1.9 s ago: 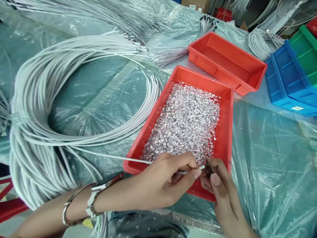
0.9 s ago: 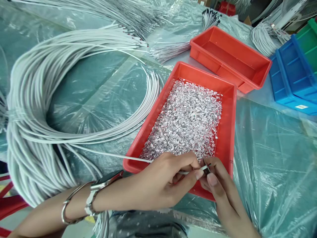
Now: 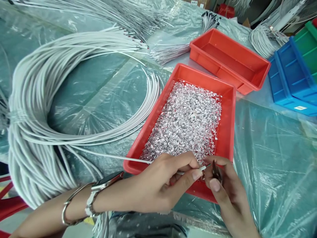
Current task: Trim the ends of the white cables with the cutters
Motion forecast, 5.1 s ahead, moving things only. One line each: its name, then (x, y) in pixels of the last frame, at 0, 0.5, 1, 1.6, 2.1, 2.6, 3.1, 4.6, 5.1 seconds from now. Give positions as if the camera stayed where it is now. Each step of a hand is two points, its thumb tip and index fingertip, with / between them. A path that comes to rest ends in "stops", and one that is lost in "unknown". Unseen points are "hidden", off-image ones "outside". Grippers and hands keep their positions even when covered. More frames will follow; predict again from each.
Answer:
small dark cutters: (216, 173) (243, 200) (235, 197) (234, 196) (234, 197) (236, 202) (234, 201) (255, 187) (243, 173)
single white cable: (126, 159) (127, 159) (127, 159) (127, 159) (128, 159) (128, 159) (128, 159) (122, 161) (28, 222)
left hand: (198, 173)/(190, 184) (198, 176)/(194, 185) (196, 177)/(196, 184) (195, 176)/(197, 183) (196, 176)/(198, 183) (196, 176)/(196, 184) (196, 179)/(197, 184) (200, 176)/(203, 180) outside
right hand: (207, 176)/(205, 163) (210, 177)/(211, 175) (210, 174)/(209, 175) (209, 175)/(209, 178) (212, 175)/(211, 177) (213, 175)/(211, 175) (212, 176)/(210, 176) (227, 166)/(231, 176) unknown

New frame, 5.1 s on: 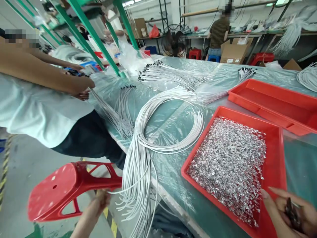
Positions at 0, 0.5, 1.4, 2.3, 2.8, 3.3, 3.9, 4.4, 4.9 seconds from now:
small dark cutters: (301, 221) (290, 209) (284, 207) (275, 211) (263, 202) (261, 202) (257, 200) (257, 198) (286, 213)
left hand: (111, 176)/(106, 191) (182, 146)/(179, 143) (206, 138)/(204, 135) (250, 192)/(254, 204) (249, 191)/(242, 202) (248, 195)/(244, 203) (246, 198)/(246, 210) (244, 190)/(243, 203) (247, 196)/(243, 206)

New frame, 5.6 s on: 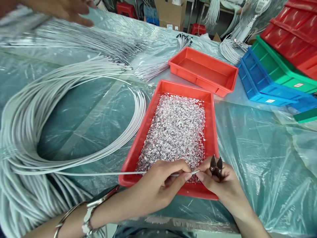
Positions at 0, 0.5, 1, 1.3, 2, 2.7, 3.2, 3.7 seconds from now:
small dark cutters: (216, 168) (216, 168) (215, 168) (215, 168) (214, 180) (223, 159) (228, 155) (223, 152)
single white cable: (120, 173) (120, 174) (121, 173) (122, 173) (123, 172) (121, 173) outside hidden
left hand: (187, 175)/(189, 185) (189, 177)/(189, 185) (190, 175)/(189, 191) (190, 174)/(191, 193) (193, 191)/(189, 213) (196, 198)/(194, 209) unknown
right hand: (195, 172)/(196, 178) (195, 172)/(199, 180) (194, 174)/(199, 180) (195, 175)/(199, 182) (191, 192)/(192, 198) (203, 156)/(210, 165) (211, 151)/(215, 157) (210, 151)/(211, 147)

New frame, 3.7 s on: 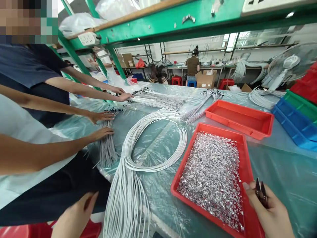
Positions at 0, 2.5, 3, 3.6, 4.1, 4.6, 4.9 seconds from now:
small dark cutters: (261, 194) hidden hidden (251, 191) (249, 194) (248, 192) (248, 194)
large looped bundle of white cables: (126, 157) (129, 157) (133, 153) (130, 154) (126, 154) stops

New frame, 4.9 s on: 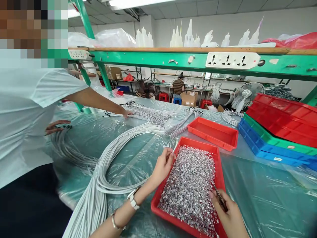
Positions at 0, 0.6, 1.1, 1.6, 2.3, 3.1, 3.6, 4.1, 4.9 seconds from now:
small dark cutters: (220, 199) (212, 203) (212, 209) (209, 211) (206, 213) (202, 210) (203, 211) (214, 204) (214, 200)
single white cable: (149, 178) (150, 189) (152, 186) (154, 186) (154, 188) (153, 199) (153, 199) stops
left hand: (176, 155)/(177, 155) (201, 203)/(200, 207) (198, 200)/(198, 201) (195, 198)/(195, 201) (193, 201)/(196, 205) (198, 217)/(199, 210) unknown
right hand: (209, 194)/(213, 203) (213, 198)/(202, 203) (212, 211)/(203, 207) (206, 211)/(200, 209) (206, 210)/(196, 213) (201, 199)/(198, 218) (202, 201)/(199, 221) (201, 204)/(199, 207) (202, 208)/(205, 211)

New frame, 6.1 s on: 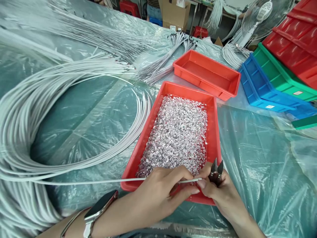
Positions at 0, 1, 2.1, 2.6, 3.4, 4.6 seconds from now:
small dark cutters: (216, 173) (203, 175) (197, 176) (195, 176) (213, 177) (215, 176)
left hand: (193, 180)/(194, 185) (189, 173)/(183, 186) (189, 178)/(181, 186) (183, 183)/(188, 189) (186, 180)/(184, 188) (190, 183)/(190, 193)
right hand: (197, 178)/(195, 186) (203, 176)/(193, 172) (196, 179)/(187, 173) (196, 179)/(187, 176) (199, 180)/(197, 174) (194, 181)/(199, 187)

